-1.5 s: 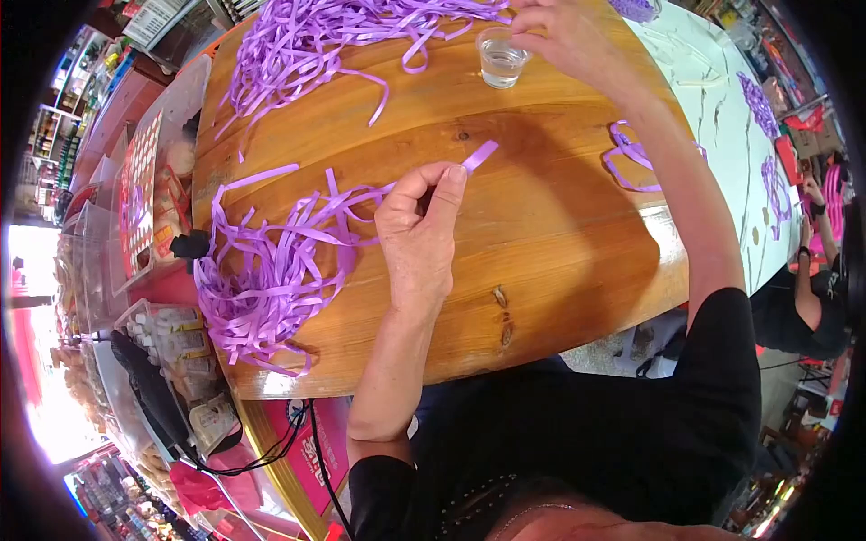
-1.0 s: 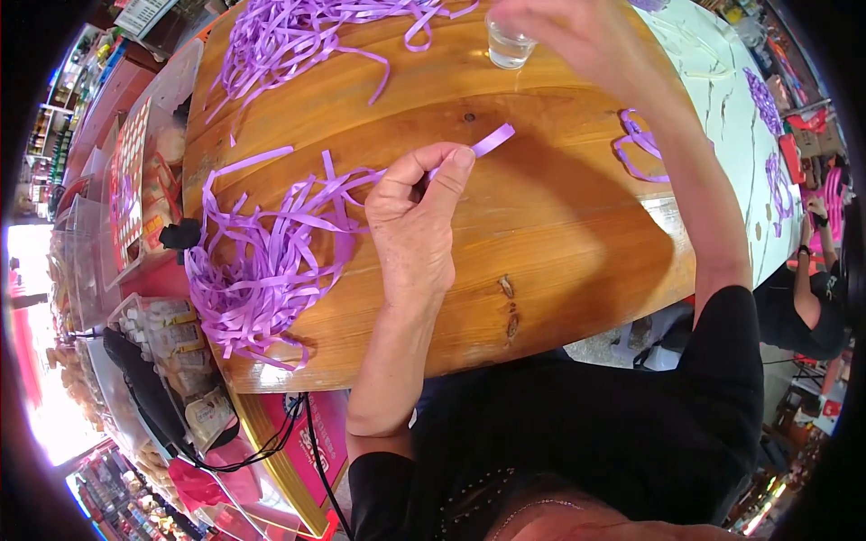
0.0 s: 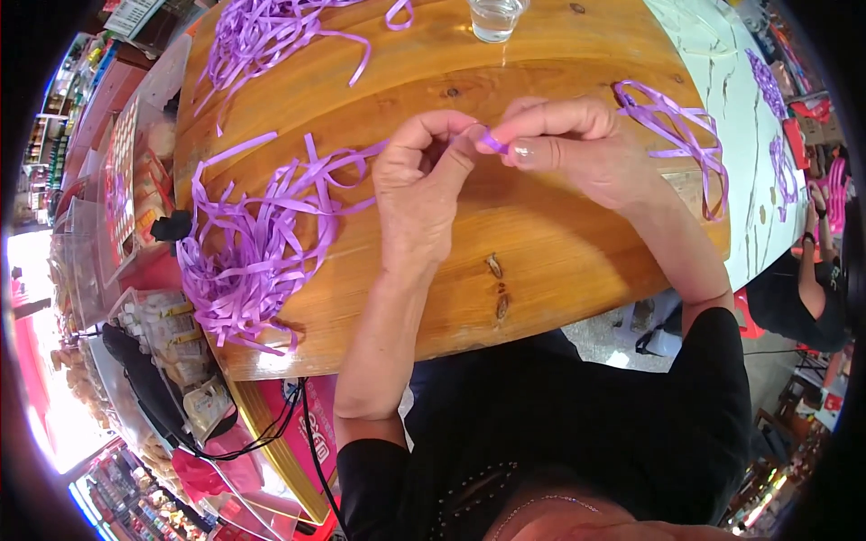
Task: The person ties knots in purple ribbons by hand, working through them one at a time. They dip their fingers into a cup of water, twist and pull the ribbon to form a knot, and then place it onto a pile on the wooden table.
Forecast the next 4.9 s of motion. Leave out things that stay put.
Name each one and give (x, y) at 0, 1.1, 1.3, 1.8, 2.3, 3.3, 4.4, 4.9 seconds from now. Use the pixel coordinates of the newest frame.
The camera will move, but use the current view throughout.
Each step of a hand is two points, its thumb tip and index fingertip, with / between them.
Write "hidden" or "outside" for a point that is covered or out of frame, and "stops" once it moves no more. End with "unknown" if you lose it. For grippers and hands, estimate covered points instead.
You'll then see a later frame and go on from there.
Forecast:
purple ribbon with clasp ends: (490, 142) (491, 138) (495, 148) (487, 135) (501, 144) (510, 142) (514, 148) (506, 158)
left hand: (486, 134)/(477, 126) (486, 147)/(485, 136) (493, 149)/(491, 141) (492, 144)/(485, 139) (498, 153)/(495, 140) (504, 160)/(498, 139) (486, 155)/(486, 149) (491, 163)/(488, 151)
right hand: (513, 161)/(494, 153) (512, 149)/(495, 126) (520, 150)/(504, 130) (532, 144)/(530, 117) (523, 139)/(512, 143) (557, 172)/(552, 168) (558, 147)/(560, 141) (525, 138)/(522, 135)

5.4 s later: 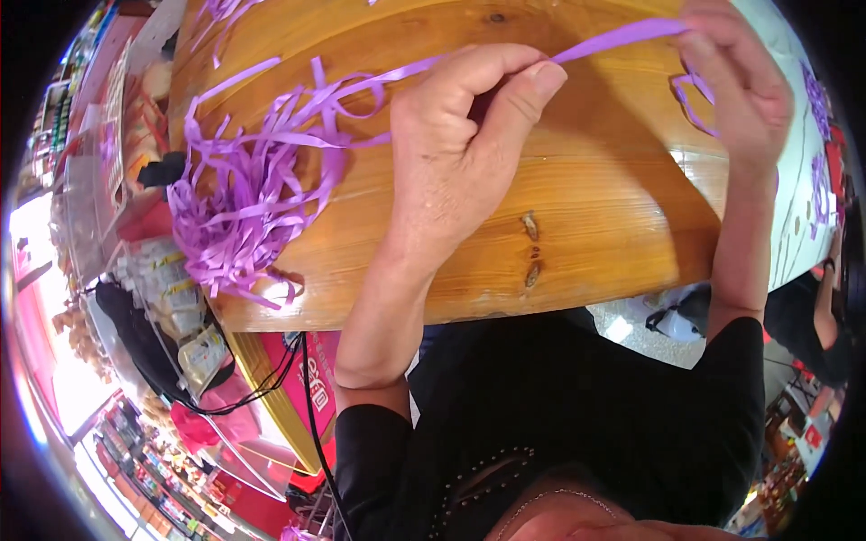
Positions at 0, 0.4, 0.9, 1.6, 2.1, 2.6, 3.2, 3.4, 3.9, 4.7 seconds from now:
purple ribbon with clasp ends: (575, 51) (540, 57) (540, 118) (518, 201) (530, 181) (517, 171) (520, 173) (563, 179) (572, 198) (554, 209)
left hand: (541, 77)/(539, 61) (437, 110)/(426, 95) (480, 145)/(487, 158) (501, 213)/(489, 206) (271, 252)/(269, 243) (236, 284)/(235, 272) (179, 255)/(217, 239) (275, 175)/(338, 159) (476, 209)/(484, 179) (527, 222)/(523, 200)
right hand: (683, 47)/(678, 43) (789, 63)/(769, 40) (543, 186)/(510, 113) (579, 218)/(572, 194) (760, 163)/(764, 158) (823, 157)/(819, 138) (814, 116)/(808, 100) (811, 109)/(801, 79) (631, 166)/(621, 108) (556, 244)/(537, 173)

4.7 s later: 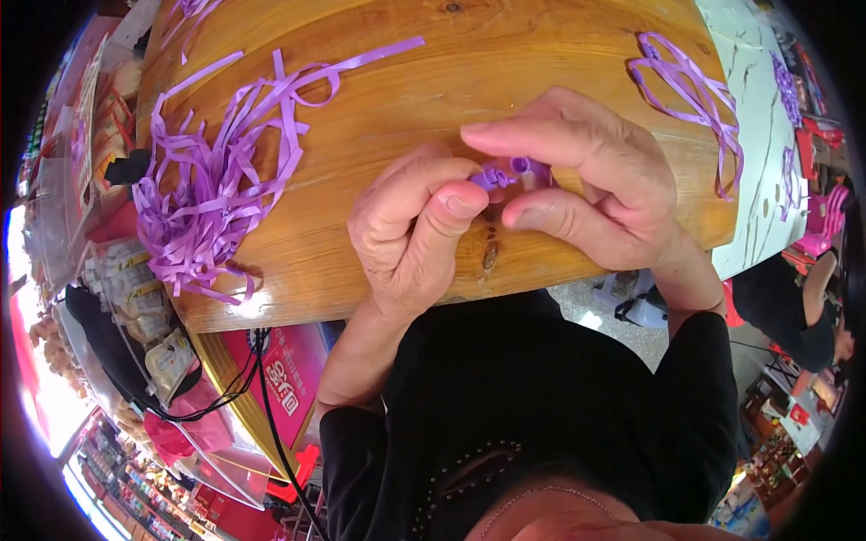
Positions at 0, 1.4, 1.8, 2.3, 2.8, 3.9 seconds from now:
purple ribbon with clasp ends: (503, 176) (510, 146) (500, 145) (499, 151) (502, 159) (506, 170)
left hand: (476, 189)/(473, 171) (496, 169)/(481, 142) (480, 172)/(471, 139) (488, 169)/(480, 142) (499, 172)/(490, 153) (501, 179)/(493, 163)
right hand: (508, 212)/(483, 137) (529, 147)/(509, 100) (530, 150)/(515, 120) (523, 158)/(511, 138) (524, 163)/(507, 137) (518, 188)/(517, 149)

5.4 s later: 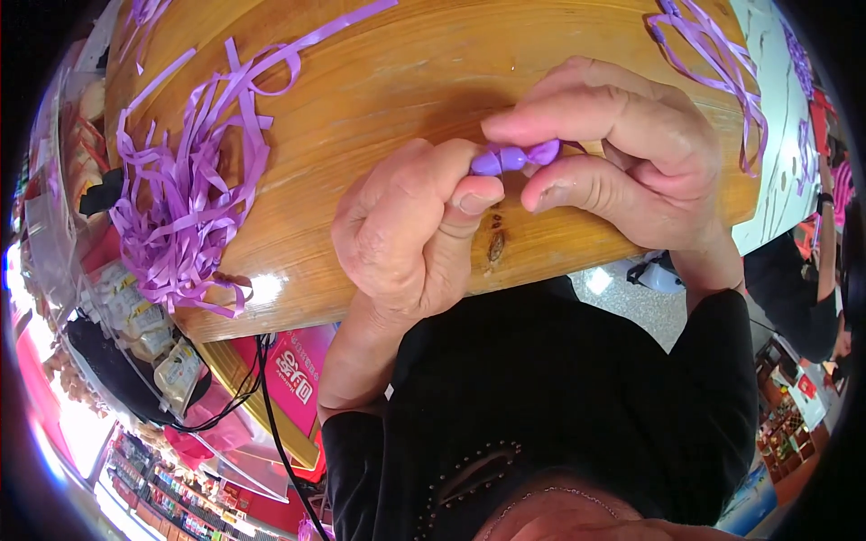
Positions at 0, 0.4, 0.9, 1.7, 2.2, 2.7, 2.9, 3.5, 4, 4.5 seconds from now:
purple ribbon with clasp ends: (507, 160) (512, 171) (511, 180) (506, 165) (500, 134) (503, 122) (498, 128) (498, 139) (500, 152) (512, 157)
left hand: (504, 183)/(477, 154) (533, 202)/(501, 160) (521, 200)/(498, 179) (472, 161)/(497, 173) (462, 147)/(495, 144) (485, 142)/(470, 111) (482, 142)/(468, 111) (484, 149)/(473, 126) (506, 166)/(482, 133) (512, 180)/(490, 145)
right hand: (529, 213)/(503, 128) (532, 187)/(531, 130) (528, 204)/(522, 152) (522, 200)/(509, 152) (531, 150)/(511, 101) (534, 130)/(517, 101) (530, 130)/(510, 105) (527, 148)/(508, 111) (528, 163)/(508, 127) (536, 170)/(528, 129)

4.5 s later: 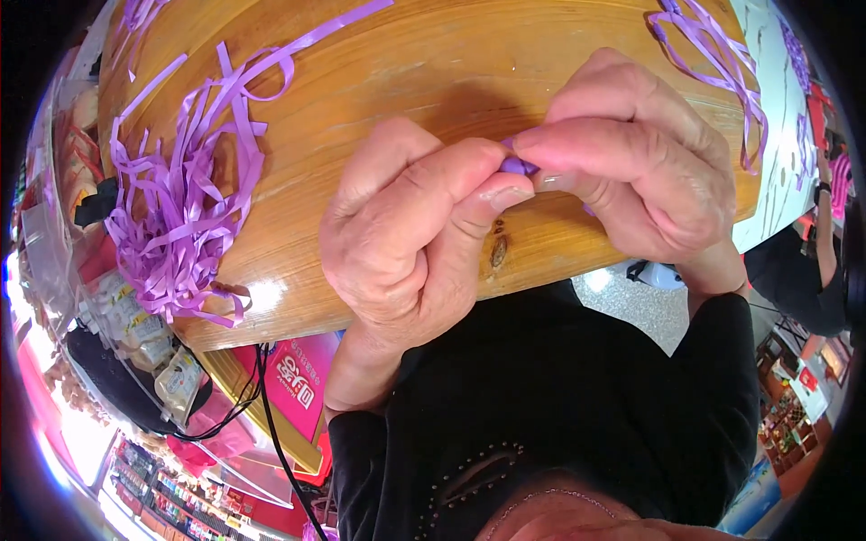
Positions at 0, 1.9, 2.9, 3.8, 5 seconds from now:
purple ribbon with clasp ends: (516, 165) (556, 267) (495, 162) (517, 163) (500, 127)
left hand: (515, 189)/(491, 153) (536, 263)/(532, 257) (488, 167)/(479, 160) (521, 175)/(510, 170) (463, 161)/(489, 131)
right hand: (540, 178)/(532, 137) (567, 286)/(577, 265) (532, 184)/(514, 122) (544, 188)/(530, 135) (532, 136)/(495, 82)

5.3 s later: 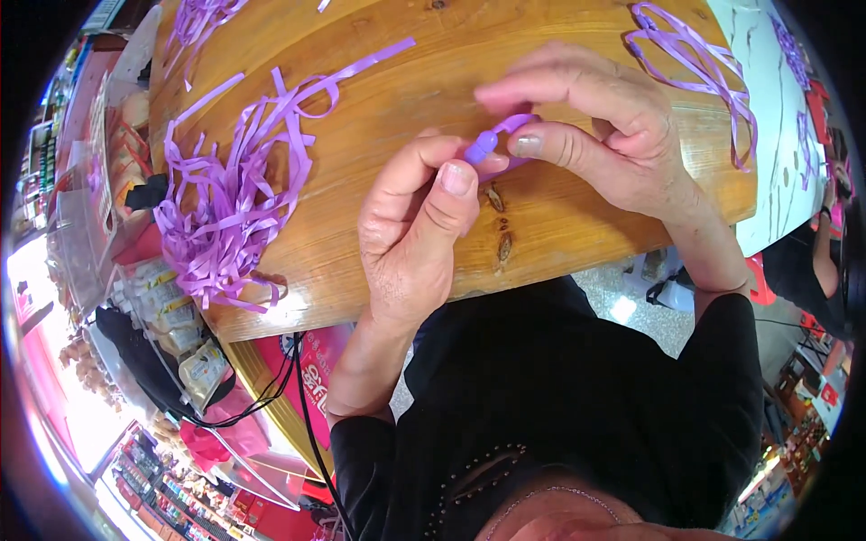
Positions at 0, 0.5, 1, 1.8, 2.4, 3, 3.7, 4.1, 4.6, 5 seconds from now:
purple ribbon with clasp ends: (483, 146) (541, 167) (606, 159) (633, 200) (713, 263) (574, 173) (551, 192) (534, 183) (527, 189) (530, 200)
left hand: (459, 175)/(476, 150) (532, 213)/(519, 158) (563, 258)/(595, 179) (564, 268)/(546, 123) (536, 383)/(496, 340) (551, 205)/(539, 158) (528, 217)/(522, 178) (517, 203)/(510, 176) (518, 211)/(506, 179) (526, 215)/(504, 189)
right hand: (522, 139)/(500, 97) (544, 200)/(550, 162) (626, 185)/(609, 154) (652, 205)/(679, 185) (731, 246)/(794, 287) (589, 172)/(615, 138) (571, 218)/(570, 176) (547, 200)/(547, 144) (547, 216)/(543, 173) (547, 212)/(551, 172)

